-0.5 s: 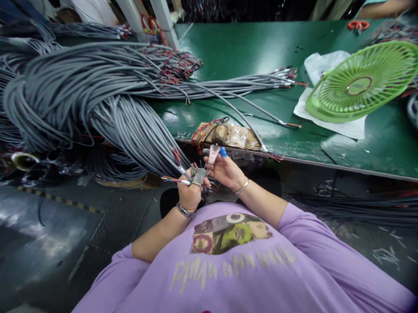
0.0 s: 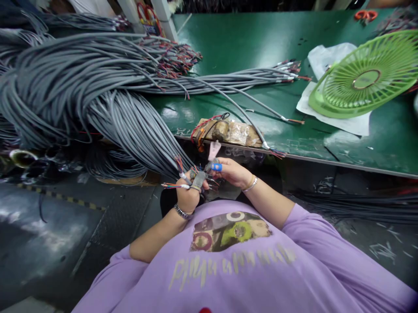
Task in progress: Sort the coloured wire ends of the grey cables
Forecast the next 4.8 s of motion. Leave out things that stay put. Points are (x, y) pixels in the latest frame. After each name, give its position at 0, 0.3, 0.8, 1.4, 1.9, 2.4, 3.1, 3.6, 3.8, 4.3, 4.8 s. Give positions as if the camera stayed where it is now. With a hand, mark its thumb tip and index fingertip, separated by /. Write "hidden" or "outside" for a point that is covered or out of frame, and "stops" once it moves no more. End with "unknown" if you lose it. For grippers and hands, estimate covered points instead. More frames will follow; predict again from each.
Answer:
left hand: (202, 173)/(204, 182) (209, 176)/(208, 186) (203, 171)/(205, 181) (208, 163)/(209, 172) (207, 169)/(208, 177) (205, 165)/(206, 173) (209, 164)/(209, 173) (202, 169)/(203, 176) (203, 164)/(202, 170) (209, 162)/(207, 167) (207, 168)/(206, 173)
right hand: (212, 167)/(212, 169) (208, 169)/(213, 171) (218, 151)/(212, 159) (218, 142)/(214, 150) (225, 141)/(215, 154) (216, 142)/(211, 154) (216, 144)/(212, 149) (221, 140)/(211, 154) (214, 145)/(211, 154) (218, 139)/(211, 152) (221, 140)/(212, 152)

